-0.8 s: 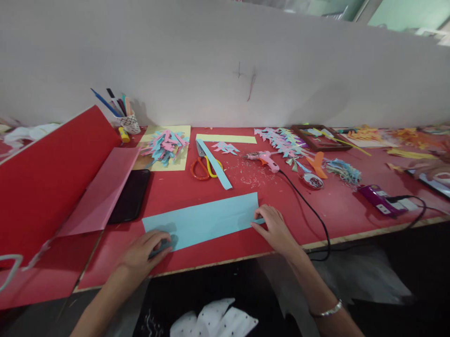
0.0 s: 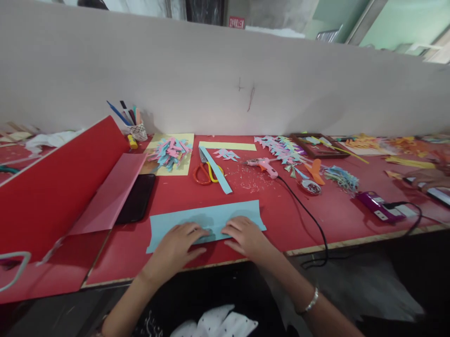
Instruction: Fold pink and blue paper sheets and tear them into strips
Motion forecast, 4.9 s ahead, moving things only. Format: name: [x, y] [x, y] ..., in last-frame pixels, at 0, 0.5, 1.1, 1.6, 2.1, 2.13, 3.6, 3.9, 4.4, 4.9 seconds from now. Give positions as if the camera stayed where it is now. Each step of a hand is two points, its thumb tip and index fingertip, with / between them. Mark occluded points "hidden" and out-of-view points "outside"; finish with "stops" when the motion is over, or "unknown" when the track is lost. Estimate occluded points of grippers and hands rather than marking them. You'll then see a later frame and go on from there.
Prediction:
light blue paper sheet: [207, 220] [212, 223] [203, 215] [206, 217] [213, 213] [216, 214] [207, 221] [207, 220] [206, 224] [202, 223]
left hand: [199, 245]/[207, 235] [215, 215]/[207, 223] [195, 208]/[190, 216] [203, 198]/[199, 210] [143, 202]/[140, 216] [137, 200]/[135, 215] [197, 235]/[195, 242] [193, 237]/[194, 238] [165, 235]/[166, 238] [188, 234]/[187, 239]
right hand: [225, 240]/[222, 236] [225, 214]/[225, 220] [246, 194]/[241, 195] [211, 204]/[220, 211] [245, 199]/[252, 209] [245, 199]/[253, 209] [210, 235]/[214, 238] [206, 234]/[210, 238] [238, 228]/[242, 233] [234, 228]/[237, 232]

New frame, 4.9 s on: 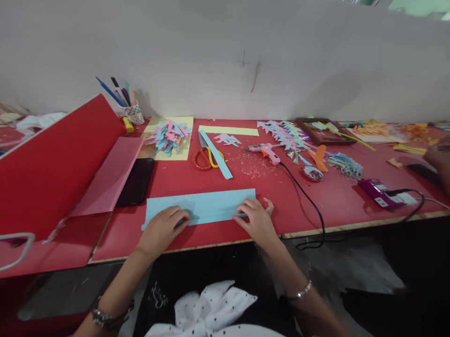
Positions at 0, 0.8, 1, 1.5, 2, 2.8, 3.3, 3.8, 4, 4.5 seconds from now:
light blue paper sheet: [202, 207] [202, 208] [206, 207] [206, 203] [207, 202] [207, 201] [211, 201] [212, 205] stops
left hand: [189, 217]/[188, 221] [147, 225]/[162, 222] [179, 233]/[186, 220] [203, 237]/[197, 215] [200, 240]/[199, 216] [197, 220]/[196, 219] [205, 218]/[207, 217] [210, 217]/[201, 224] stops
right hand: [234, 212]/[238, 216] [257, 207]/[254, 210] [257, 207]/[251, 205] [204, 236]/[200, 216] [233, 218]/[230, 207] [224, 218]/[219, 211] [212, 217]/[212, 216] [227, 219]/[227, 221] [240, 217]/[240, 222] [271, 214]/[270, 222]

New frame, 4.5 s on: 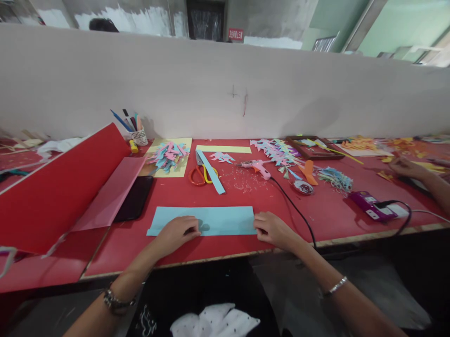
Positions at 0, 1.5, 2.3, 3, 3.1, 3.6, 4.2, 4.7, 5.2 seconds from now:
light blue paper sheet: [204, 220] [203, 216] [195, 215] [192, 218] [193, 218] [193, 219] [197, 220] [195, 220] [186, 224]
left hand: [203, 231]/[191, 239] [158, 225]/[161, 233] [198, 228]/[198, 232] [203, 231]/[200, 235] [203, 231]/[200, 235] [203, 230]/[200, 236] [204, 231]/[199, 238] [205, 231]/[200, 238] [200, 233]/[201, 238]
right hand: [262, 228]/[261, 236] [229, 224]/[232, 227] [209, 226]/[208, 229] [240, 220]/[237, 224] [246, 219]/[241, 223] [245, 212]/[239, 215] [211, 232]/[209, 235] [256, 214]/[254, 219] [208, 234]/[210, 238]

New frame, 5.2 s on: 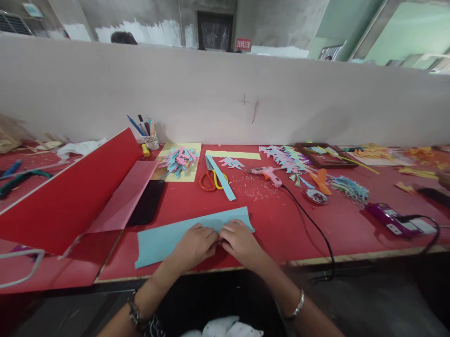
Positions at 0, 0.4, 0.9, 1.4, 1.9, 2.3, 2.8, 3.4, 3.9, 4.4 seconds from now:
light blue paper sheet: [197, 230] [211, 226] [219, 219] [223, 224] [233, 234] [222, 238] [235, 240] [217, 243] [219, 240] [226, 243]
left hand: [212, 240]/[212, 246] [188, 235]/[189, 243] [158, 236]/[163, 232] [210, 291]/[226, 264] [207, 211]/[208, 195] [200, 215]/[196, 224] [187, 212]/[185, 217] [198, 227]/[200, 231] [196, 228]/[198, 233] [196, 232]/[200, 227]
right hand: [219, 242]/[221, 246] [229, 235]/[233, 239] [244, 225]/[243, 231] [240, 206]/[237, 204] [226, 207]/[223, 203] [226, 219]/[226, 220] [237, 222]/[239, 228] [224, 223]/[225, 225] [256, 214]/[256, 216] [233, 224]/[232, 228]

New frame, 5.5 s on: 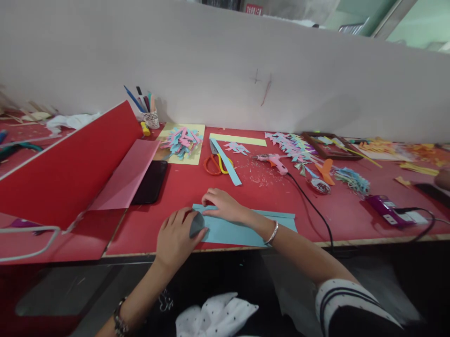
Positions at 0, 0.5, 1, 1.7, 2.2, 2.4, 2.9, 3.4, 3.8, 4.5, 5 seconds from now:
right hand: [202, 215]/[204, 207] [193, 208]/[199, 207] [192, 201]/[195, 205] [193, 201]/[197, 204] [196, 206]/[203, 205] [199, 204]/[206, 207] [202, 198]/[207, 203] [205, 206]/[209, 207] [207, 201]/[210, 204] [216, 207]/[222, 209] [223, 196]/[229, 200]

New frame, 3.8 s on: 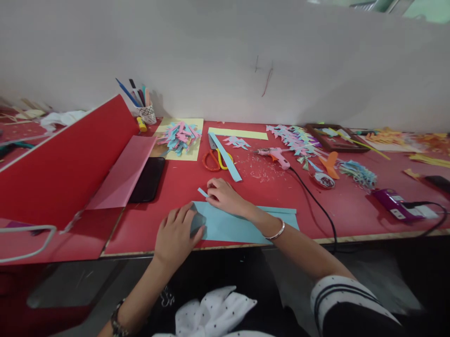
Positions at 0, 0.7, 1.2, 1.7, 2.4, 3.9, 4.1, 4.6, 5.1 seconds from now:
light blue paper sheet: [238, 226] [238, 225] [238, 224] [239, 225] [238, 224] [234, 225] [234, 225] [230, 224] [228, 223]
left hand: [197, 224]/[195, 215] [197, 224]/[195, 217] [197, 224]/[196, 216] [197, 224]/[195, 215] [197, 223]/[194, 215] [214, 234]/[220, 217] [213, 234]/[220, 217] [208, 234]/[215, 218] [206, 235]/[213, 218]
right hand: [206, 198]/[209, 201] [215, 204]/[221, 206] [222, 193]/[229, 196] [227, 204]/[231, 206] [232, 193]/[239, 198] [234, 204]/[237, 206] [234, 201]/[237, 206] [236, 208]/[240, 202] [236, 201]/[240, 205]

